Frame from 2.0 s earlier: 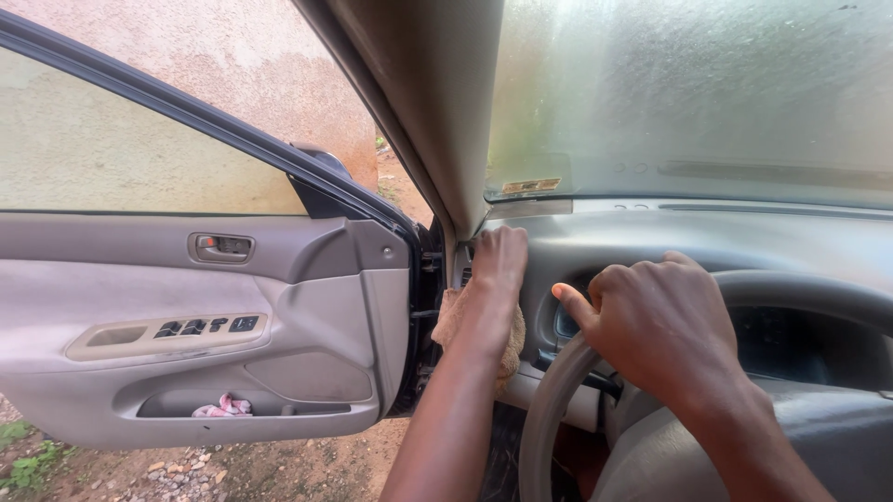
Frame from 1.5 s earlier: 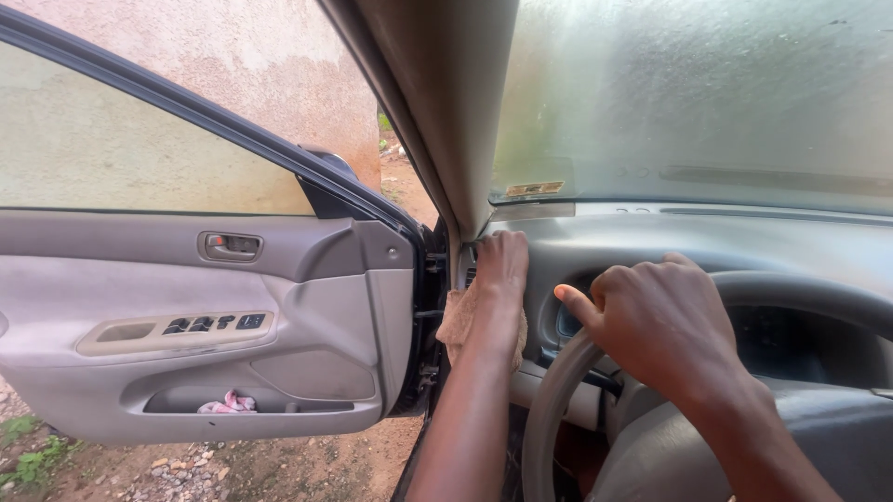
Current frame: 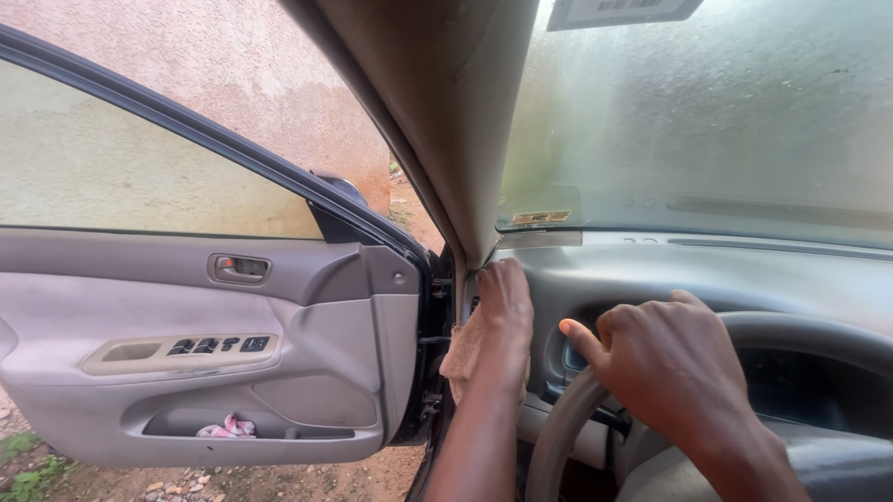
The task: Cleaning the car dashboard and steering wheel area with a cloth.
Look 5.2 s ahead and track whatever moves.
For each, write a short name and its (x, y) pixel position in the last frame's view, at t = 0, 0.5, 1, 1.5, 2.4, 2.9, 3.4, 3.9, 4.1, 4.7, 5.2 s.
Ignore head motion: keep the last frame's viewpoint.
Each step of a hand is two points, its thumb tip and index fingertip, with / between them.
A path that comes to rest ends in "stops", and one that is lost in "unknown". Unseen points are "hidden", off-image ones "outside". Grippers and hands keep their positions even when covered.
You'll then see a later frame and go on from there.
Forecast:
tan cleaning cloth: (462, 354) (514, 376) (517, 383) (513, 381) (464, 355) (520, 379) (513, 384) (519, 398) (519, 401) (508, 402) (508, 410)
left hand: (507, 277)/(507, 274) (505, 268)/(509, 276) (529, 273)/(528, 280) (513, 263)/(517, 269) (518, 275)/(524, 276) (513, 271)/(516, 269) (516, 292)/(513, 291) (511, 310)/(520, 293) (511, 320)/(520, 302) (490, 305)/(504, 299) (503, 326)/(509, 320)
right hand: (566, 333)/(618, 377) (567, 333)/(618, 374) (571, 332)/(625, 374) (577, 333)/(630, 375) (578, 331)/(637, 378) (582, 331)/(635, 374) (582, 330)/(642, 374) stops

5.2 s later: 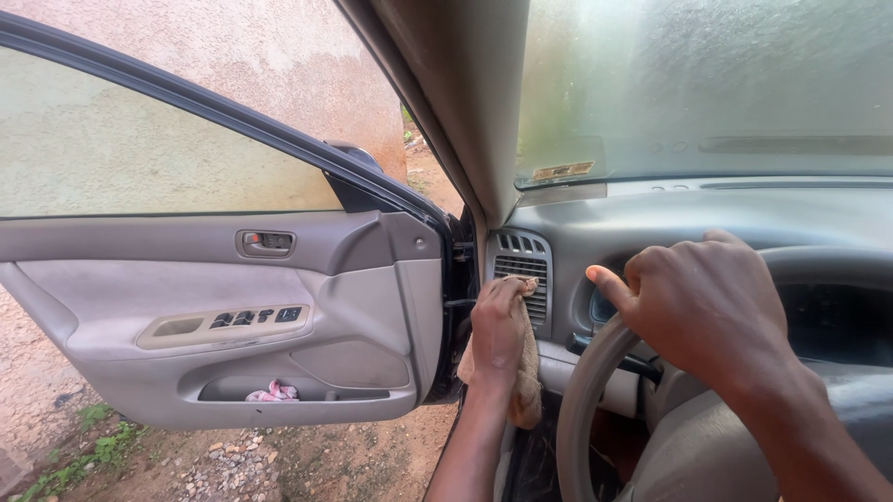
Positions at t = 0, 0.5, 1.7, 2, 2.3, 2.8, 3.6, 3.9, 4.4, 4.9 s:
tan cleaning cloth: (526, 368) (516, 373) (473, 341) (516, 385) (512, 371) (515, 383) (509, 379) (510, 374) (511, 389) (513, 392)
left hand: (518, 288)/(524, 282) (507, 264)/(511, 254) (520, 259)/(517, 257) (514, 249)/(517, 242) (516, 247)/(524, 232) (503, 252)/(506, 247) (500, 256)/(505, 252) (517, 253)/(519, 254) (506, 255)/(512, 250) (521, 260)/(528, 256)
right hand: (595, 284)/(658, 328) (595, 287)/(657, 330) (602, 281)/(660, 317) (601, 280)/(661, 319) (600, 281)/(660, 317) (593, 277)/(652, 316) (596, 275)/(655, 315) (601, 278)/(659, 314) (597, 276)/(652, 311) (596, 278)/(651, 314)

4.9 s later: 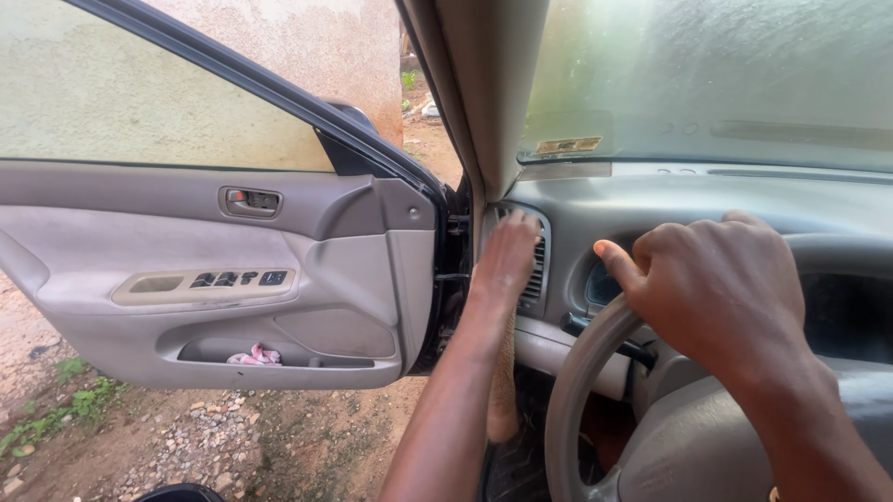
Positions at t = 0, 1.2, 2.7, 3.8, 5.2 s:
tan cleaning cloth: (504, 370) (488, 315) (491, 316) (510, 369) (501, 362)
left hand: (520, 236)/(527, 233) (527, 249)/(529, 233) (547, 249)/(547, 239) (531, 234)/(533, 228) (526, 220)/(530, 220)
right hand: (599, 257)/(654, 297) (621, 271)/(679, 318) (619, 273)/(677, 312) (593, 246)/(649, 287) (590, 235)/(650, 283)

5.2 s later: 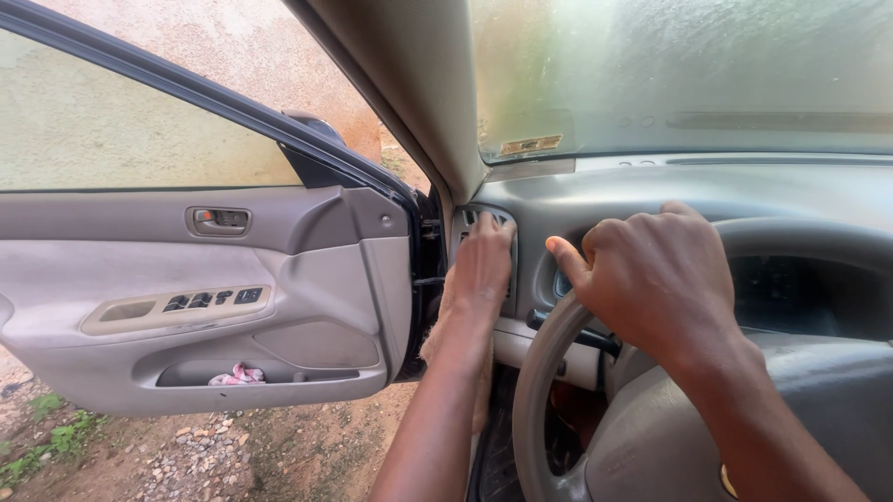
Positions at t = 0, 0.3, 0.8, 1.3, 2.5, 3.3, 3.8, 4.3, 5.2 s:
left hand: (500, 234)/(504, 233) (471, 245)/(476, 242) (484, 235)/(488, 239) (482, 233)/(492, 237) (476, 243)/(478, 236) (498, 248)/(503, 246) (488, 247)/(485, 251) (484, 241)/(488, 243) (481, 254)/(483, 242)

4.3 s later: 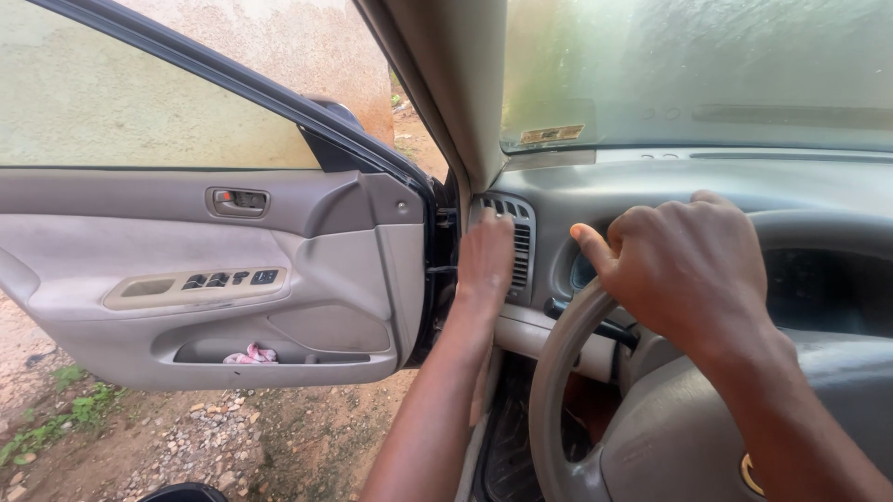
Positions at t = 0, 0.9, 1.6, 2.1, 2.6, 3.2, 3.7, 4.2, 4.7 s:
left hand: (499, 230)/(503, 231) (495, 242)/(498, 230) (498, 242)/(504, 233) (501, 240)/(506, 233) (497, 232)/(499, 231) (496, 239)/(505, 235) (493, 235)/(497, 232) (497, 241)/(510, 236) (517, 244)/(523, 240)
right hand: (577, 238)/(635, 284) (582, 239)/(645, 285) (583, 239)/(643, 288) (586, 241)/(645, 282) (589, 236)/(654, 280) stops

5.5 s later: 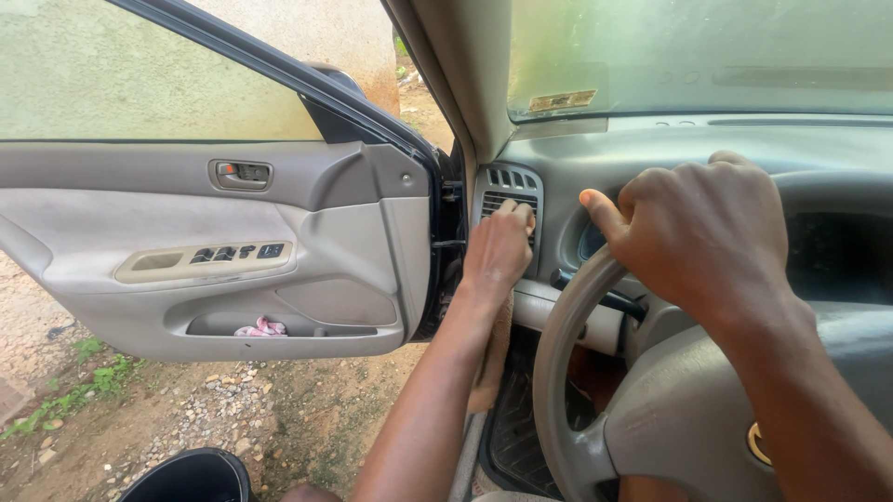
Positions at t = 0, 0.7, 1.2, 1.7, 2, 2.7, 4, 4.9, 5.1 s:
tan cleaning cloth: (493, 351) (483, 354) (484, 361) (506, 357) (503, 364) (497, 363) (515, 375) (504, 376) (512, 376)
left hand: (522, 228)/(527, 225) (494, 241)/(501, 232) (501, 238)/(512, 228) (512, 247)/(519, 243) (512, 247)/(522, 243) (496, 245)/(505, 235) (516, 250)/(519, 251) (525, 253)/(525, 250) (519, 247)/(521, 246)
right hand: (588, 207)/(654, 251) (584, 209)/(648, 246) (587, 208)/(655, 252) (593, 210)/(659, 255) (598, 210)/(663, 252) (598, 212)/(662, 254) (611, 234)/(661, 270) (582, 258)/(620, 268) (582, 311)/(601, 257)

